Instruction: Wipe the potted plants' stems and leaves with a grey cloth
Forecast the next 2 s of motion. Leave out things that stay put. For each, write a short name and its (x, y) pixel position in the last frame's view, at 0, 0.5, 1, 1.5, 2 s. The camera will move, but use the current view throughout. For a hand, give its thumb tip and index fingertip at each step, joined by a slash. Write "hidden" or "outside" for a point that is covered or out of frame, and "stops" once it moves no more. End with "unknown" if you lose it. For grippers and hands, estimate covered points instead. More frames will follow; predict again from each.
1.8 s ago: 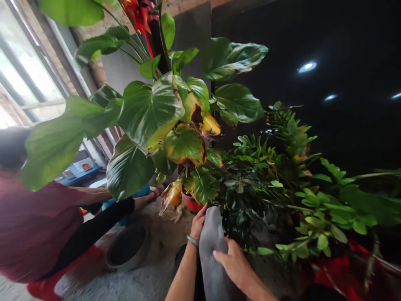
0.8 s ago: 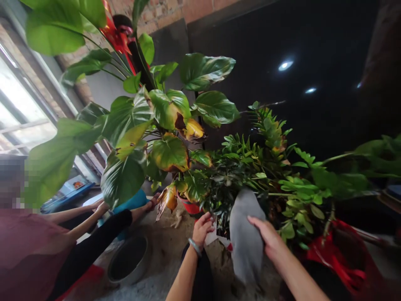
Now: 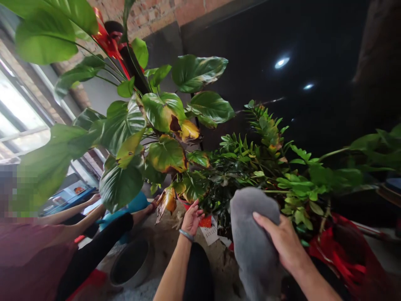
grey cloth: (255, 242) (248, 245) (241, 251) (241, 252) (242, 238)
left hand: (200, 205)/(198, 199) (206, 216)/(202, 208) (204, 214)/(202, 205) (206, 213)/(206, 207) (208, 215)/(208, 209)
right hand: (253, 214)/(253, 214) (249, 220)/(249, 221) (242, 229)/(244, 232) (244, 228)/(245, 234) (244, 220)/(244, 224)

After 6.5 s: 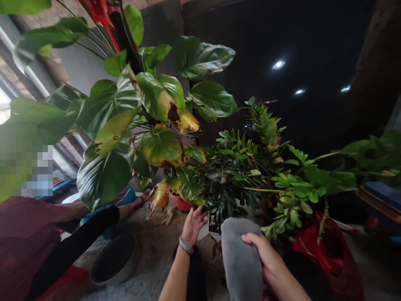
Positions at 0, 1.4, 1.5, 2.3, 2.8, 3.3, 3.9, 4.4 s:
grey cloth: (241, 258) (202, 198) (201, 221) (217, 259) (230, 265) (243, 272) (255, 260) (250, 241)
right hand: (244, 230)/(248, 232) (203, 194)/(205, 192) (200, 205)/(200, 204) (215, 251)/(211, 245) (235, 241)/(234, 235) (252, 251)/(247, 249) (256, 226)/(259, 224) (252, 196)/(256, 203)

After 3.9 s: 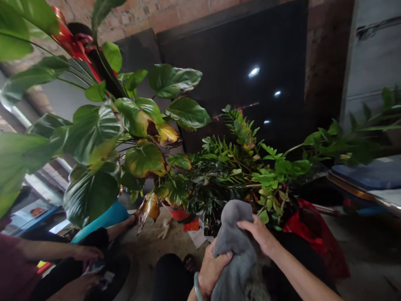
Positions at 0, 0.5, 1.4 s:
grey cloth: (237, 251) (230, 233) (219, 192)
left hand: (232, 252)/(234, 238) (228, 234)/(228, 224) (224, 187)/(220, 182)
right hand: (238, 220)/(240, 218) (235, 195)/(240, 200) (240, 201)/(244, 203)

